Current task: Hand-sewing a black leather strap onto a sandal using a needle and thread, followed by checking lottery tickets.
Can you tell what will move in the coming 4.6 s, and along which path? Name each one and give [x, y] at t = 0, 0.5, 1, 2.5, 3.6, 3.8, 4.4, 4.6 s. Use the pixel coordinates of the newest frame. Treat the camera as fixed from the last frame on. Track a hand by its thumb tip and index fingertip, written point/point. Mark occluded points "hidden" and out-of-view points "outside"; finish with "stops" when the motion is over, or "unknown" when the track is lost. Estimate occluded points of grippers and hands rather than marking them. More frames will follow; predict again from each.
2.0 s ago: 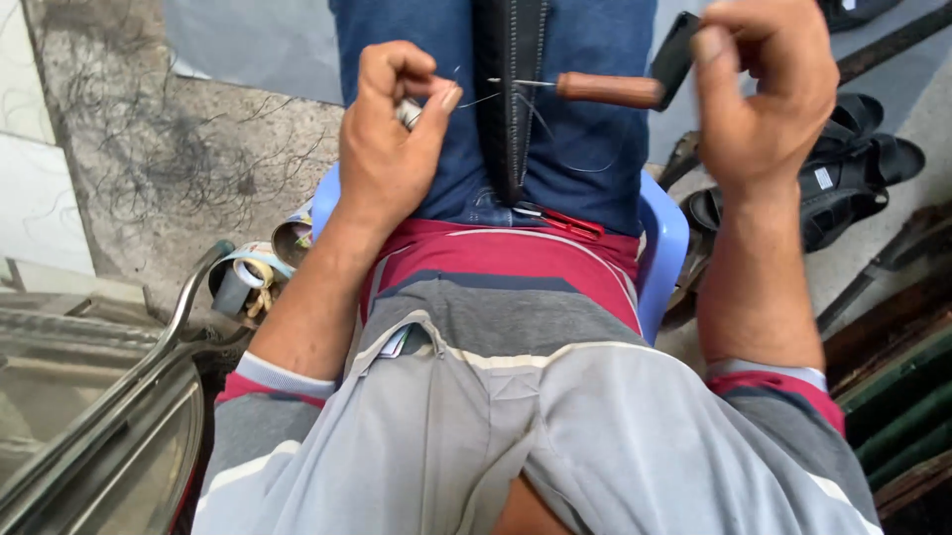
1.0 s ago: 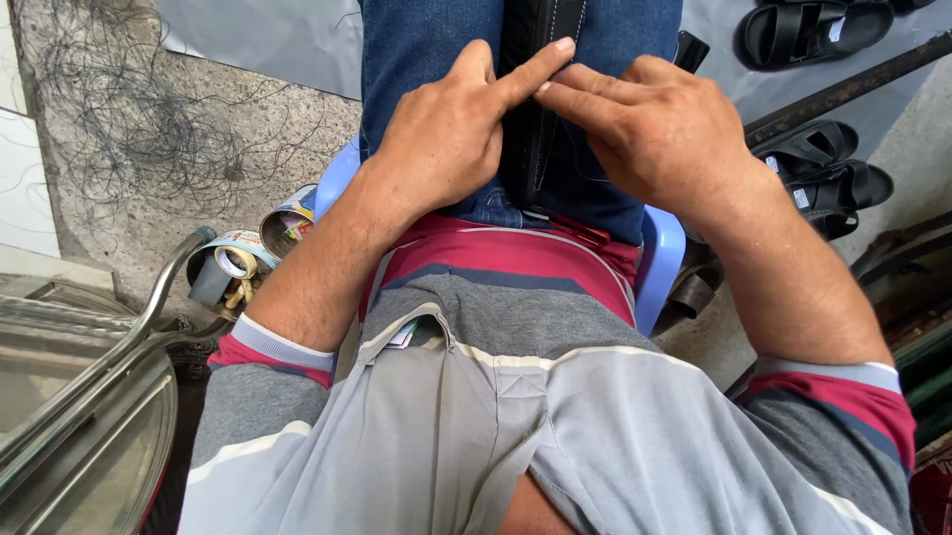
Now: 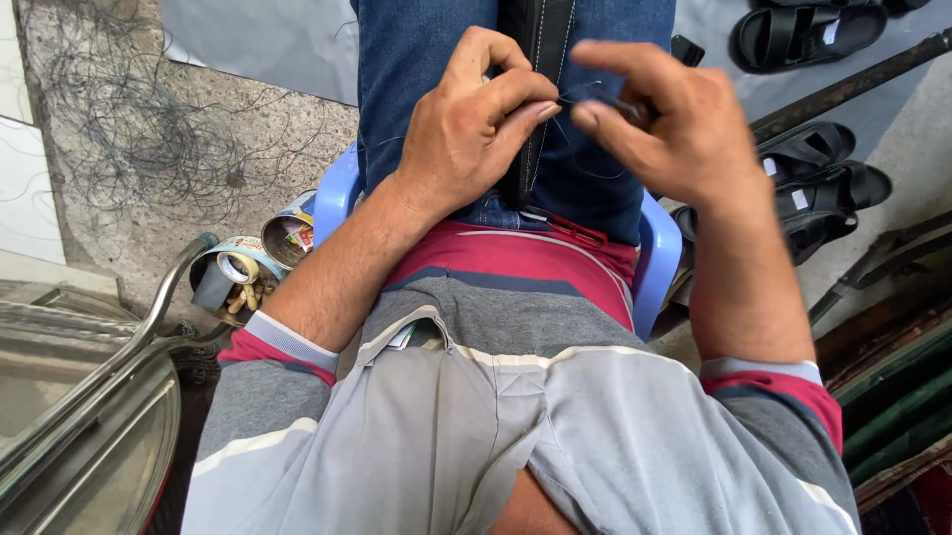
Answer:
black leather sandal with white stitching: [538, 67] [529, 79] [531, 72] [531, 72] [536, 60] [531, 63] [528, 49] [519, 35]
wooden-handled sewing awl: [628, 111] [594, 129] [674, 54] [568, 81] hidden hidden hidden [538, 75]
white sewing thread: [577, 98] [534, 110] [544, 109] [488, 75] stops
left hand: [551, 107]/[550, 100] [516, 148]/[515, 135] [466, 122]/[480, 80] [340, 35]/outside [526, 114]/[525, 11] [533, 115]/[523, 16] [534, 123]/[522, 6] [482, 90]/[487, 55]
right hand: [577, 113]/[582, 51] [544, 135]/[555, 138] [665, 63]/[666, 17] [602, 87]/[557, 61] [582, 74]/[544, 58] [576, 72]/[538, 61] [548, 60]/[538, 62] [548, 68]/[531, 52]

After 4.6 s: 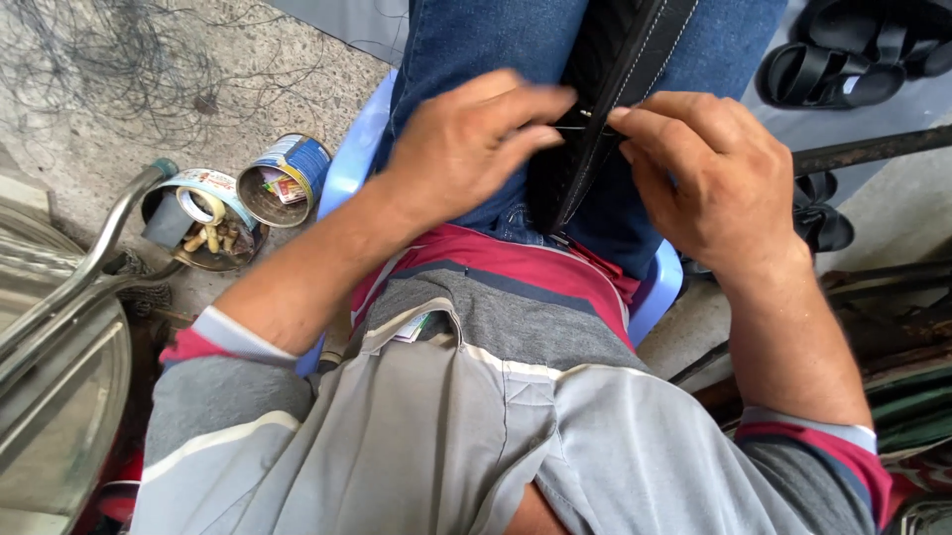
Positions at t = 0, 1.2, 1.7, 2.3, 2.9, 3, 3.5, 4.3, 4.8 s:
black leather sandal with white stitching: [610, 89] [602, 115] [629, 86] [623, 96] [610, 102] [608, 101] [587, 30] stops
wooden-handled sewing awl: [613, 128] [702, 110] [736, 183] [678, 163] [662, 165] [683, 173] [680, 156] [676, 131] hidden
white sewing thread: [570, 128] [641, 126] [658, 135] [625, 137] [608, 133] [612, 140] [622, 133] [623, 111] [615, 121]
left hand: [554, 135]/[568, 99] [549, 116]/[635, 63] [628, 141]/[633, 127] [606, 150]/[608, 145] [586, 168]/[595, 159] [585, 165]/[595, 156] [522, 147]/[542, 103] [584, 173]/[598, 86] [541, 137]/[573, 103]
right hand: [630, 132]/[620, 113] [752, 140]/[717, 88] [671, 180]/[703, 86] [625, 157]/[649, 159] [614, 171]/[613, 173] [623, 183]/[627, 187] [717, 121]/[723, 81] [642, 102]/[633, 87] [673, 131]/[668, 120]

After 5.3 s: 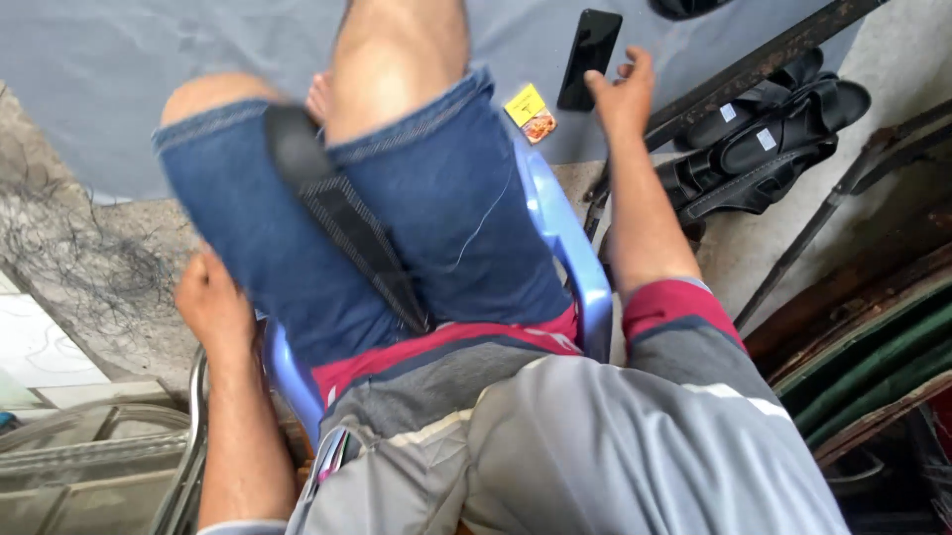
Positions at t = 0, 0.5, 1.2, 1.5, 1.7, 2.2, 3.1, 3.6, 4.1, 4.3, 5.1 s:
black leather sandal with white stitching: [339, 215] [339, 215] [339, 215] [339, 215] [344, 211] [342, 235] [361, 285] [363, 287] [358, 292] [356, 294] [365, 293]
wooden-handled sewing awl: hidden hidden hidden hidden hidden hidden [384, 330] hidden hidden hidden [386, 297]
white sewing thread: [479, 230] [479, 230] [479, 230] [437, 253] [406, 270] [417, 311] [331, 343] stops
left hand: [203, 249]/[218, 292] [242, 285]/[233, 297] [231, 232]/[242, 251] [322, 270]/[237, 216] [434, 296]/[330, 236] [403, 313]/[325, 291] [361, 344]/[297, 309] [366, 332]/[302, 300] [368, 332]/[303, 300] [369, 333]/[307, 299] [400, 312]/[332, 274]
right hand: [591, 75]/[627, 50] [562, 67]/[622, 39] [573, 64]/[624, 43] [556, 107]/[556, 78] [445, 269]/[430, 236] [469, 348]/[456, 335] [421, 325]/[371, 329] [420, 287]/[364, 302] [419, 286]/[359, 307] [413, 293]/[360, 309] [398, 285]/[375, 296]

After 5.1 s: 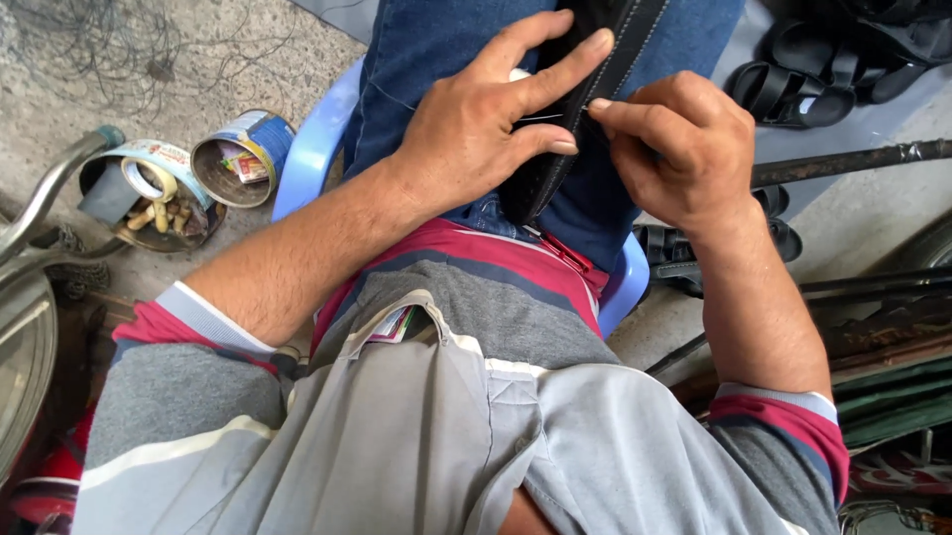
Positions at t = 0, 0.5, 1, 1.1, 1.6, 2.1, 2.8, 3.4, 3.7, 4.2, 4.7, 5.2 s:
black leather sandal with white stitching: [580, 97] [578, 81] [592, 86] [592, 86] [582, 107] [621, 82] [609, 90] [610, 103] [610, 103] [610, 103] [610, 103] [596, 96]
wooden-handled sewing awl: [598, 114] [590, 112] [640, 125] [645, 126] [596, 113] [674, 176] [682, 152] [666, 126] [682, 110] [671, 127] [641, 124] [616, 105]
white sewing thread: [541, 117] [541, 117] [563, 110] [568, 109] [587, 120] [638, 133] [599, 124] [598, 136] [632, 94] [609, 98] [417, 97] [417, 97]
left hand: [575, 148]/[601, 40] [558, 136]/[571, 45] [562, 141]/[580, 132] [555, 97]/[571, 87] [540, 105]/[624, 42] [608, 135]/[614, 123] [568, 159]/[578, 153] [514, 140]/[534, 115] [542, 249]/[588, 234] [519, 121]/[579, 77] [483, 68]/[492, 6] [572, 130]/[565, 99]
right hand: [615, 111]/[598, 103] [607, 118]/[597, 101] [625, 127]/[597, 96] [618, 126]/[599, 95] [650, 180]/[613, 108] [652, 188]/[661, 96] [623, 144]/[623, 149] [635, 104]/[639, 95] [634, 81]/[637, 73] [628, 94]/[625, 82] [663, 147]/[639, 113] [653, 112]/[614, 88]

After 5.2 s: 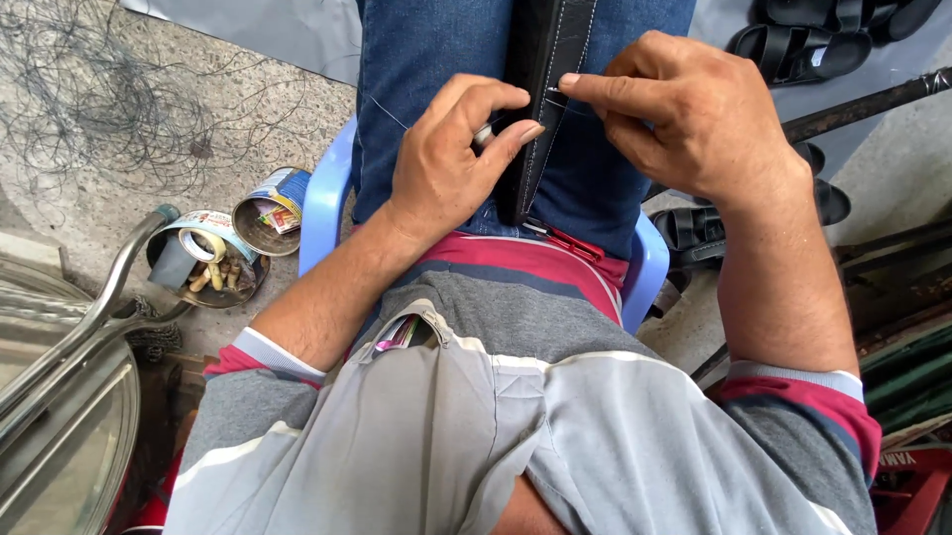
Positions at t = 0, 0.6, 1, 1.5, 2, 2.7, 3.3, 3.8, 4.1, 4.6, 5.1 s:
black leather sandal with white stitching: [541, 89] [543, 93] [535, 86] [533, 75] [533, 75] [540, 95] [575, 69] [580, 73] [567, 82] [557, 90] [557, 90]
wooden-handled sewing awl: [573, 95] [564, 92] [558, 90] [594, 96] [568, 94] [618, 111] [664, 125] [596, 112] [584, 111] [698, 72] [611, 104]
white sewing thread: [390, 114] [390, 114] [390, 114] [509, 111] [507, 96] [549, 99] [582, 101] [561, 93] [545, 110] [561, 111] [557, 99]
left hand: [534, 126]/[521, 99] [540, 137]/[537, 107] [540, 138]/[535, 108] [492, 138]/[491, 126] [501, 117]/[511, 96] [498, 110]/[568, 41] [568, 104]/[573, 93] [550, 137]/[555, 123] [545, 143]/[548, 133] [486, 128]/[504, 65] [489, 222]/[515, 246]
right hand: [611, 94]/[566, 80] [603, 103]/[563, 82] [599, 88]/[561, 86] [580, 96]/[572, 74] [569, 96]/[556, 68] [623, 119]/[579, 54] [617, 146]/[620, 51] [587, 99]/[603, 98] [568, 130]/[587, 128] [724, 68]/[715, 73] [568, 75]/[577, 69]

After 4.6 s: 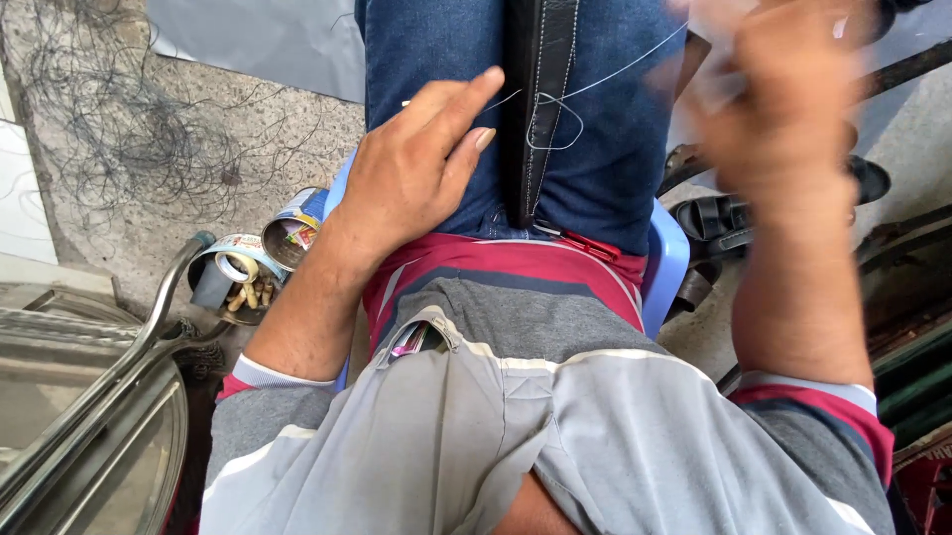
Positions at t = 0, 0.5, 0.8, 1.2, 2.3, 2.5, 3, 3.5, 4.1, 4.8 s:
black leather sandal with white stitching: [538, 97] [538, 97] [538, 97] [538, 97] [528, 101] [529, 101] [529, 102] [501, 76] stops
wooden-handled sewing awl: [690, 62] [603, 102] [613, 120] [605, 127] [552, 85] [551, 85] [547, 83] [543, 80] [618, 85] hidden
white sewing thread: [556, 113] [552, 102] [550, 95] [544, 100] [400, 132] stops
left hand: [483, 137]/[494, 75] [483, 227]/[512, 249] [520, 158]/[509, 69] [487, 118]/[509, 71] [529, 134]/[515, 94] [528, 135]/[515, 96] [548, 142]/[538, 100] [528, 142]/[514, 100] [551, 155]/[523, 101] [555, 160]/[529, 104]
right hand: [716, 55]/[707, 61] [559, 78]/[566, 71] [573, 92]/[569, 85] [565, 101]/[564, 96] [614, 86]/[553, 70] [609, 89]/[553, 71] [604, 82]/[561, 74] [580, 74]/[545, 80] [606, 85]/[553, 75] [604, 80]/[552, 72]

